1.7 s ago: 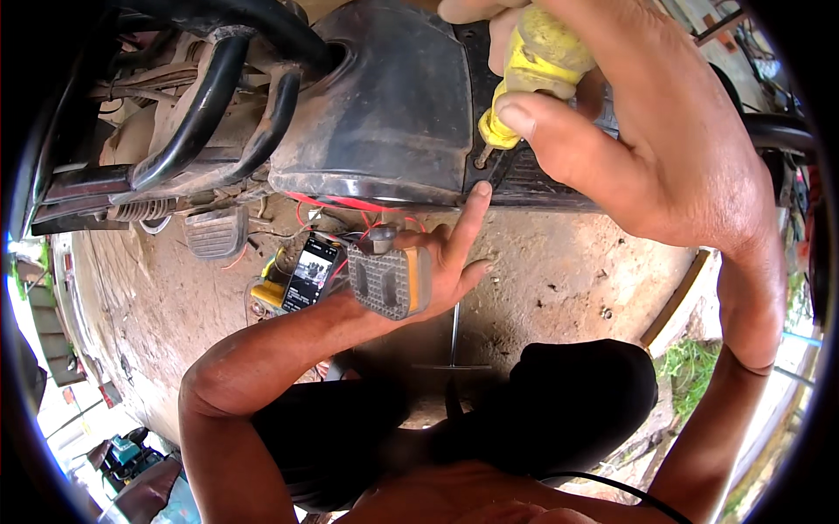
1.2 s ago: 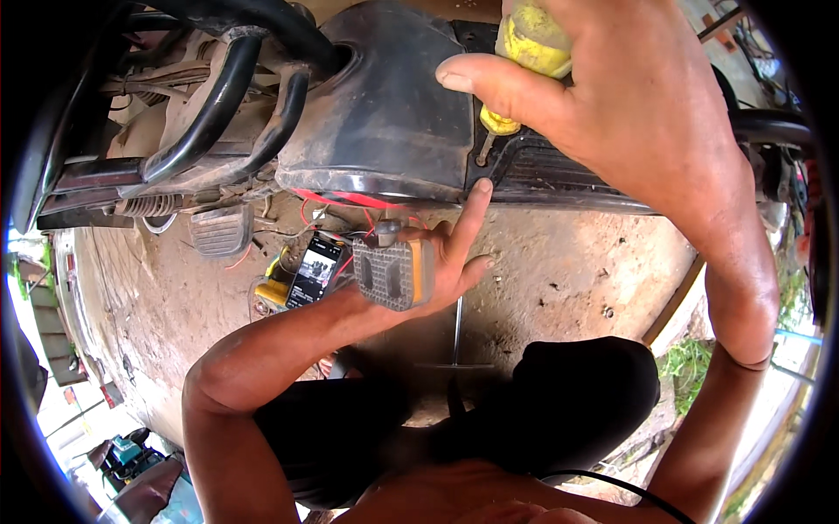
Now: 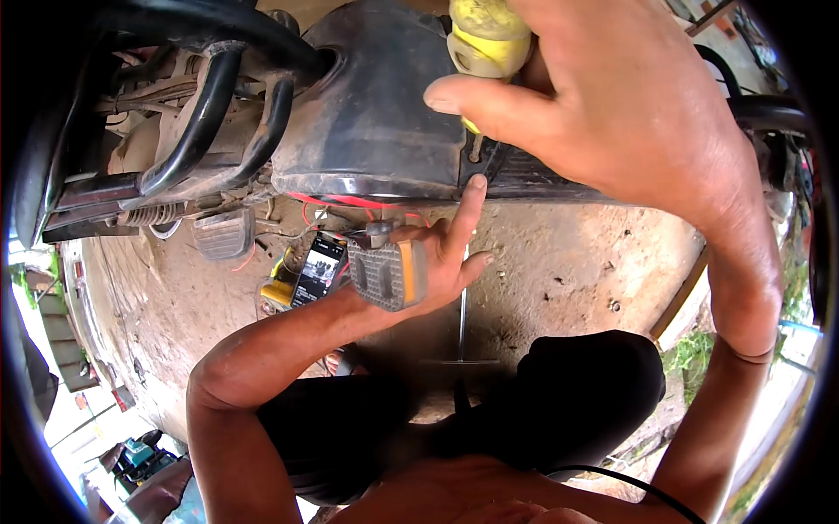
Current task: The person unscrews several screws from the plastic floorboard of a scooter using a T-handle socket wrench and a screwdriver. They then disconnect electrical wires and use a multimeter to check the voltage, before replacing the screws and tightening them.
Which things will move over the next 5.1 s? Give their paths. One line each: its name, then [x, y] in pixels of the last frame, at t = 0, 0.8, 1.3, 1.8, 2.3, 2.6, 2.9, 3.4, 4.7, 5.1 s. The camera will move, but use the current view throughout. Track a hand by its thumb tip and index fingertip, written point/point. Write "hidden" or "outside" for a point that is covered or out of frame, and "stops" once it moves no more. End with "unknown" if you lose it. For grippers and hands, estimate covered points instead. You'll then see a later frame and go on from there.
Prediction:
yellow-handled screwdriver: [485, 55] [556, 209] hidden hidden hidden hidden hidden hidden hidden hidden
metal T-handle socket wrench: [463, 318] [463, 318] [463, 318] [463, 318] [516, 301] [603, 374] [471, 310] [482, 364] hidden [235, 119]
left hand: [475, 257]/[476, 182] [473, 259]/[475, 178] [465, 338]/[465, 327] [430, 367]/[429, 363] [434, 379]/[438, 375] [429, 383]/[424, 372] [377, 345]/[360, 344] [387, 371]/[387, 362] unknown
right hand: [415, 79]/[455, 21] [547, 203]/[527, 180] [528, 216]/[508, 186] [520, 217]/[506, 185] [530, 223]/[508, 181] [523, 222]/[513, 183] stops

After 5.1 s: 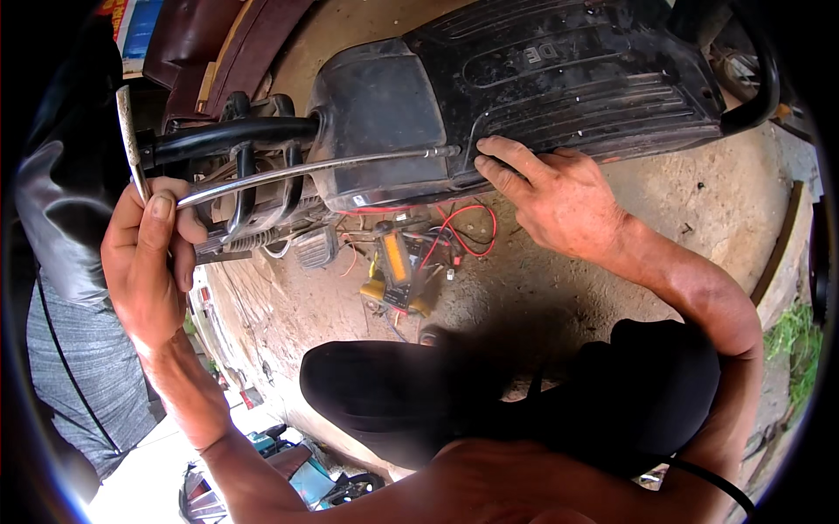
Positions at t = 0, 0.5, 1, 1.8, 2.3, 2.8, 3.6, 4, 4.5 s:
metal T-handle socket wrench: [282, 173] [279, 157] [278, 150] [282, 120] [273, 148] [279, 138] [300, 178] [275, 148] [275, 144]
left hand: [154, 196]/[179, 184] [154, 164]/[184, 156] [147, 171]/[165, 122] [82, 172]/[136, 58] [86, 259]/[79, 139] [81, 181]/[98, 207] [130, 115]/[140, 208] [183, 60]/[229, 58] [185, 50]/[229, 37]

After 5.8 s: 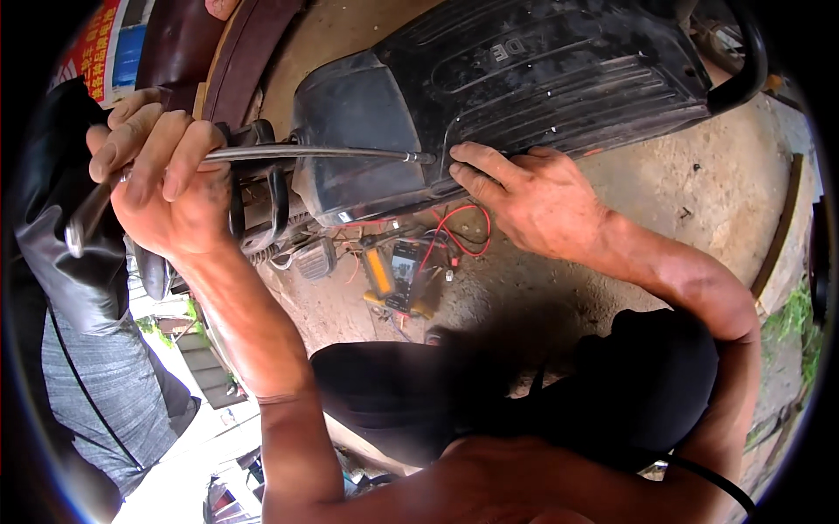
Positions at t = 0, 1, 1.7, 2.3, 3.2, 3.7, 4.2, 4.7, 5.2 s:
metal T-handle socket wrench: [262, 152] [263, 166] [246, 170] [244, 178] [252, 178] [261, 166] [263, 158] [271, 129] [289, 121]
left hand: [95, 127]/[103, 134] [156, 81]/[178, 57] [139, 92]/[145, 23] [146, 168]/[151, 145] [196, 397]/[199, 326] [76, 297]/[136, 326] [124, 56]/[198, 32] [135, 54]/outside [71, 279]/[51, 208]

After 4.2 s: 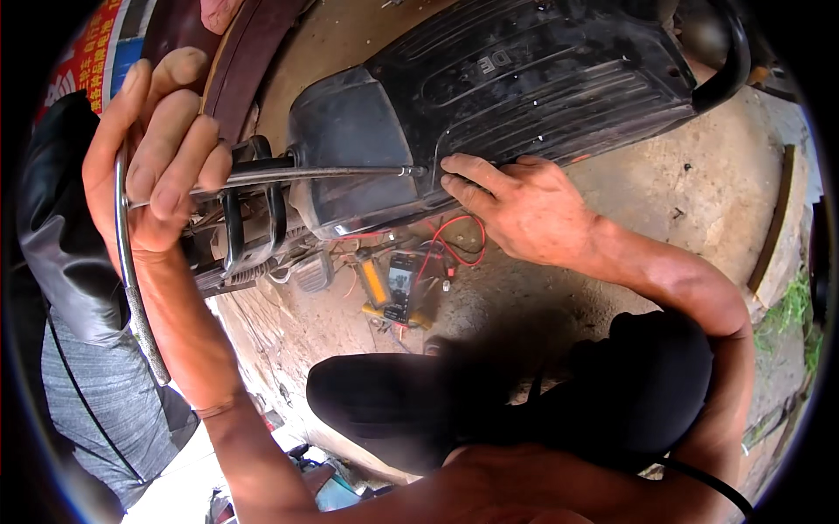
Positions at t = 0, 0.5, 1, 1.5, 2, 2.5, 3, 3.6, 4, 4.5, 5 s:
metal T-handle socket wrench: [260, 177] [266, 149] [282, 142] [269, 181] [282, 178] [275, 196] [267, 187] [262, 182] [265, 199] [272, 222] [289, 177]
left hand: [126, 78]/[195, 58] [138, 79]/[176, 17] [80, 288]/[63, 220] [130, 83]/[190, 61] [122, 193]/[130, 101] [118, 355]/[106, 204] [101, 349]/[108, 206] [98, 315]/[133, 298] [103, 286]/[131, 311] [97, 211]/[115, 258] [118, 40]/[149, 122]
right hand: [491, 212]/[462, 180] [490, 212]/[456, 180] [487, 216]/[455, 181] [472, 220]/[461, 181] [491, 215]/[457, 183] [478, 215]/[460, 179] stops

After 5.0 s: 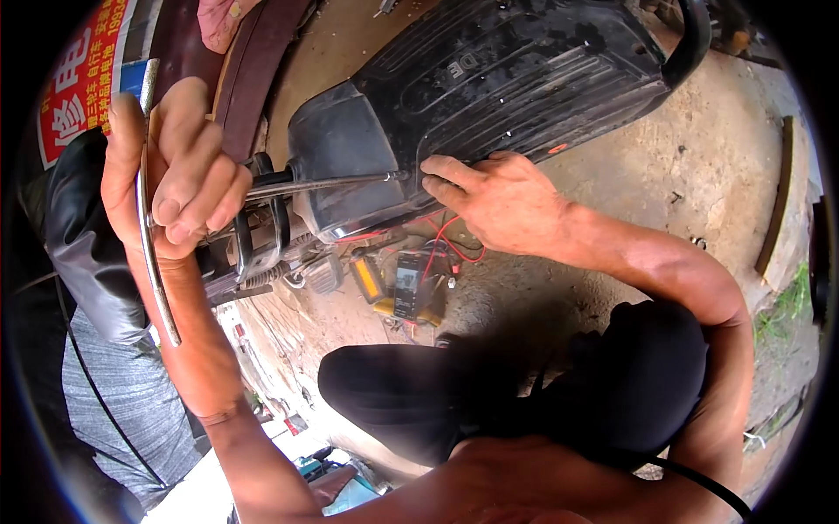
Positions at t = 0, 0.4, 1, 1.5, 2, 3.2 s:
metal T-handle socket wrench: [273, 190] [271, 168] [267, 190] [270, 189] [282, 161] [276, 195]
left hand: [132, 99]/[166, 157] [200, 125]/[227, 95] [134, 342]/[135, 252] [135, 118]/[146, 155] [192, 138]/[221, 85] [189, 214]/[220, 161]

